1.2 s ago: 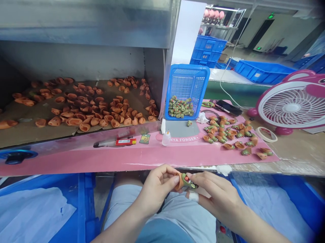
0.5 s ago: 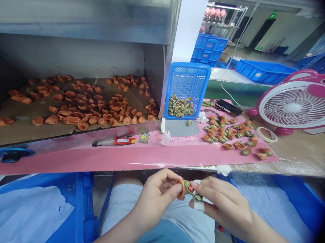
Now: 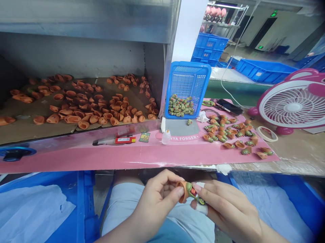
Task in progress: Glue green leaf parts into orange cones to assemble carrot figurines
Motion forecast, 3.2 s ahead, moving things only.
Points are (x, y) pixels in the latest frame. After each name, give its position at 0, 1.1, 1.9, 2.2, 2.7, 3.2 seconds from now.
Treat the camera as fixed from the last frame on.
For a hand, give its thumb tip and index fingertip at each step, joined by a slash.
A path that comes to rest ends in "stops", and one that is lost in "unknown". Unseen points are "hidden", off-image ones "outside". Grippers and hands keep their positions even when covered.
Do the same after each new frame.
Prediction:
orange and green carrot figurine: (189, 191) (183, 178) stops
left hand: (185, 188)/(185, 186) (166, 190)/(173, 180) (177, 183)/(174, 170) (177, 184)/(175, 171) (177, 183)/(175, 172) (175, 180)/(176, 171)
right hand: (203, 202)/(195, 191) (184, 182)/(183, 174) (186, 192)/(184, 183) (186, 192)/(184, 183) (186, 190)/(184, 183) (184, 189)/(182, 181)

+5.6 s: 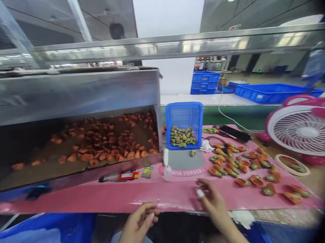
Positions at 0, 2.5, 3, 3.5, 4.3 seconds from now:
hollow orange cone: hidden hidden hidden (131, 178) (158, 227)
clear glue squeeze bottle: (168, 173) hidden hidden (169, 172) outside

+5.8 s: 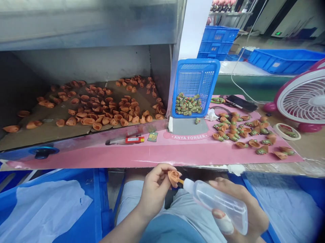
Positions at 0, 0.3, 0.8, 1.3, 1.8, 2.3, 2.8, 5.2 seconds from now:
hollow orange cone: (174, 178) (173, 178) (172, 175) (172, 176) (173, 177) (172, 176) (172, 176) (156, 163)
clear glue squeeze bottle: (216, 202) (216, 202) (216, 201) (216, 197) (217, 197) (217, 198) (213, 197) (166, 135)
left hand: (173, 172)/(175, 171) (173, 173)/(175, 171) (172, 171)/(173, 170) (173, 170)/(173, 170) (173, 173)/(174, 171) (173, 171)/(173, 170) (172, 172)/(173, 170) (159, 159)/(157, 157)
right hand: (217, 211)/(217, 186) (214, 209)/(215, 187) (215, 206)/(216, 186) (214, 201)/(215, 183) (214, 201)/(218, 182) (214, 203)/(218, 183) (211, 201)/(212, 184) (194, 126)/(190, 122)

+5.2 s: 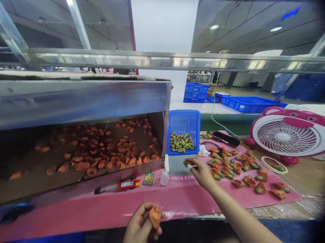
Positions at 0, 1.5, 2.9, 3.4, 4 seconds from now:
hollow orange cone: (155, 216) (176, 217) (178, 214) (180, 213) (182, 217)
green leaf part: (187, 163) (173, 218) (175, 214) (180, 211) (187, 217)
left hand: (158, 211)/(156, 208) (178, 211)/(179, 213) (181, 212)/(181, 212) (178, 209)/(180, 207) (182, 215)/(183, 214)
right hand: (190, 166)/(186, 161) (196, 220)/(182, 215) (195, 214)/(181, 212) (198, 213)/(184, 205) (203, 222)/(187, 213)

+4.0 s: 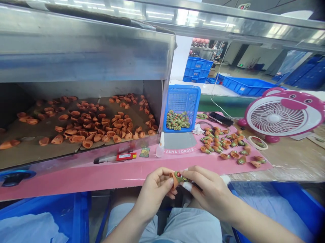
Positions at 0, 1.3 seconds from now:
hollow orange cone: (175, 180) (179, 208)
green leaf part: (181, 178) (192, 208)
left hand: (175, 178)/(175, 177) (179, 210)/(186, 200)
right hand: (193, 182)/(180, 176) (205, 214)/(199, 216)

